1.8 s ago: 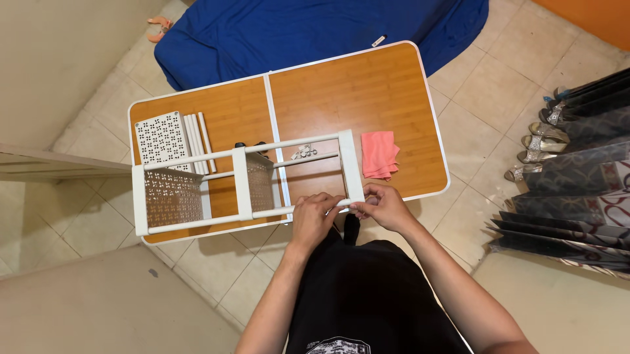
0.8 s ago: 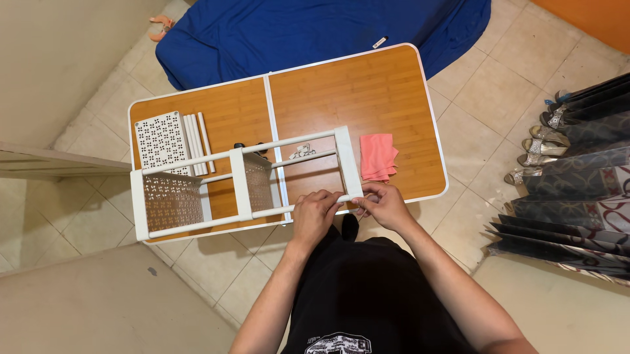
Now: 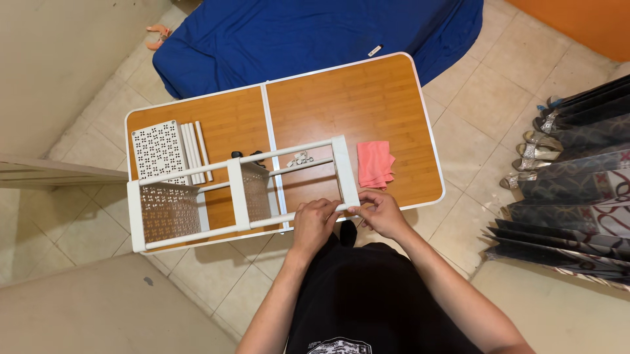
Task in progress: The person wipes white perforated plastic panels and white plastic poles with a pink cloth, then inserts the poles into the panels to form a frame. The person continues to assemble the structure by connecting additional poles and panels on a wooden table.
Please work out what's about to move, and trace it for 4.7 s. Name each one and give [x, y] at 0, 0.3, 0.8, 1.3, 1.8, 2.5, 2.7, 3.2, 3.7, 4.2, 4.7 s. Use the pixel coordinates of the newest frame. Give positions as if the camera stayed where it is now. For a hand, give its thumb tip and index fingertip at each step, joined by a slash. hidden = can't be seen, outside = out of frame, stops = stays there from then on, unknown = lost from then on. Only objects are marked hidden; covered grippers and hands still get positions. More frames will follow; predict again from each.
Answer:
white plastic shelf frame: [243, 195] [246, 194] [247, 197] [245, 199] [246, 195] [246, 197] [245, 196] [245, 198] [248, 201] [248, 200] [244, 209]
left hand: [340, 212]/[341, 203] [340, 206]/[338, 193] [325, 153]/[325, 144] [327, 152]/[329, 147] [336, 213]/[329, 197] [343, 215]/[344, 211] [342, 217]/[341, 211] [313, 204]/[313, 196] [236, 186]/[218, 178] [224, 168]/[230, 167] [218, 216]/[217, 206]
right hand: [351, 209]/[352, 205] [355, 194]/[356, 180] [344, 165]/[347, 143] [341, 172]/[345, 146] [357, 202]/[357, 197] [356, 202]/[356, 207] [355, 203]/[353, 208] [356, 206]/[355, 204] [363, 185]/[358, 174] [348, 169]/[350, 157] [366, 178]/[358, 180]

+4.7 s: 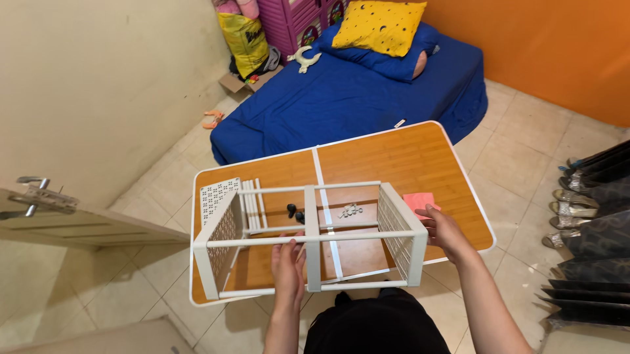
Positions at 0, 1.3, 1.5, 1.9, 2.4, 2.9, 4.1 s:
white plastic shelf frame: [312, 238] [305, 227] [305, 231] [309, 234] [310, 233] [312, 232] [294, 230]
left hand: [290, 243]/[286, 235] [278, 274]/[284, 276] [282, 281]/[291, 283] [296, 284]/[307, 293] [322, 205]/[312, 183] [332, 215]/[345, 203] [323, 243]/[330, 232]
right hand: [429, 208]/[416, 212] [396, 245]/[406, 233] [395, 246]/[406, 234] [396, 247]/[406, 235] [400, 247]/[411, 236] [396, 236]/[423, 213] [341, 239]/[338, 232]

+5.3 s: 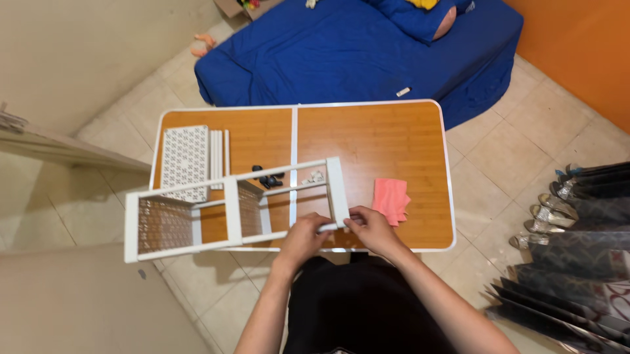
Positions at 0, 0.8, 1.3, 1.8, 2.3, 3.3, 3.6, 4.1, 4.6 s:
white plastic shelf frame: [239, 209] [238, 210] [236, 216] [237, 215] [240, 219] [247, 226] stops
left hand: [333, 233]/[334, 221] [332, 229]/[333, 221] [328, 234]/[328, 225] [327, 234]/[331, 225] [332, 242]/[336, 233] [324, 189]/[326, 179] [324, 187]/[327, 180] stops
right hand: [344, 219]/[346, 214] [345, 219]/[343, 222] [345, 223]/[343, 225] [344, 222]/[343, 225] [346, 228]/[347, 231] [345, 189]/[351, 186] [344, 190]/[348, 187] [343, 191]/[350, 187] [338, 191]/[344, 192]

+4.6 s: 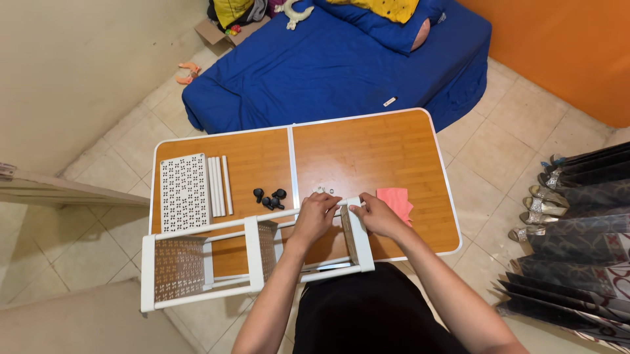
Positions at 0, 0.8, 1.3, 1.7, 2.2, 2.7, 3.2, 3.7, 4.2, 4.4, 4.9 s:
white plastic shelf frame: [259, 254] [258, 256] [259, 253] [263, 250] [277, 246] [275, 244] [279, 243] [284, 240] [286, 245] stops
pink cloth: [395, 205] [395, 205] [395, 205] [395, 205] [395, 205] [395, 205] [395, 205] [398, 200] [399, 186] [396, 164] [252, 146]
left hand: [336, 206]/[340, 199] [339, 210]/[340, 206] [346, 220]/[347, 199] [329, 239]/[330, 215] [330, 235]/[329, 213] [350, 235]/[350, 214] [349, 231]/[347, 211] [328, 222]/[331, 209] [253, 186]/[251, 176] [241, 179]/[241, 168] [238, 169]/[239, 162]
right hand: [349, 206]/[353, 206] [349, 210]/[358, 211] [352, 211]/[363, 201] [357, 235]/[355, 200] [372, 227]/[370, 194] [381, 220]/[383, 192] [374, 218]/[373, 210] [369, 228]/[366, 219] [387, 194]/[386, 198] [403, 159]/[397, 163] [250, 157]/[252, 146]

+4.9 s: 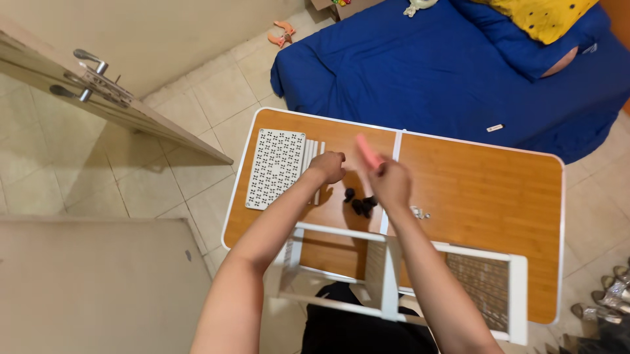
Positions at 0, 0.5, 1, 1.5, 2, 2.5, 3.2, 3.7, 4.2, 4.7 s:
pink cloth: [369, 154] [336, 192] [339, 187] [381, 173] [433, 241] [500, 308] outside outside outside outside
white plastic pole: [320, 169] [324, 175] [321, 169] [369, 141] [452, 237] [495, 303] outside outside outside outside
left hand: [341, 170]/[341, 161] [324, 193]/[326, 187] [323, 185]/[323, 175] [342, 177]/[348, 162] [420, 261]/[425, 284] [465, 321]/[480, 344] outside outside outside outside
right hand: [373, 170]/[378, 159] [350, 196]/[348, 197] [352, 188]/[353, 189] [411, 170]/[400, 169] [471, 222]/[469, 195] [534, 273]/[509, 282] outside outside outside outside/[542, 353]

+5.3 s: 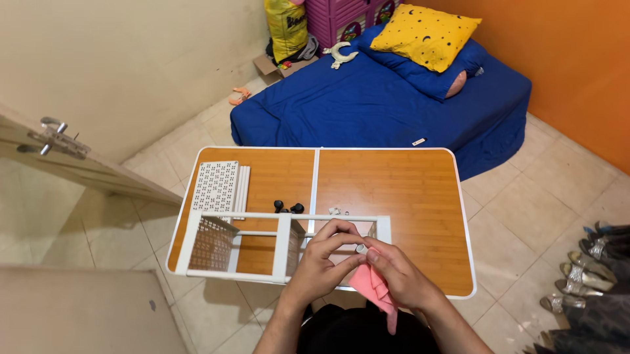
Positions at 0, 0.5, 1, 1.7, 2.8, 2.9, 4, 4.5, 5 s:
pink cloth: [373, 288] [325, 286] [313, 264] [316, 277] [309, 268] [307, 259] [374, 242] [442, 268] [459, 263]
white plastic pole: [365, 257] [286, 233] [312, 236] [284, 225] [296, 231] [298, 229] [318, 216] [382, 231] [402, 232]
left hand: [364, 259]/[366, 242] [245, 201]/[248, 192] [308, 240]/[314, 229] [245, 195]/[249, 182] [275, 211]/[273, 199] [279, 215]/[277, 201] [263, 210]/[268, 201] [323, 211]/[328, 212] [350, 219]/[348, 206]
right hand: [369, 250]/[347, 248] [324, 250]/[321, 271] [321, 227]/[307, 219] [309, 242]/[314, 262] [301, 249]/[299, 234] [300, 247]/[299, 231] [380, 223]/[380, 218] [468, 237]/[448, 246] [453, 224]/[445, 233]

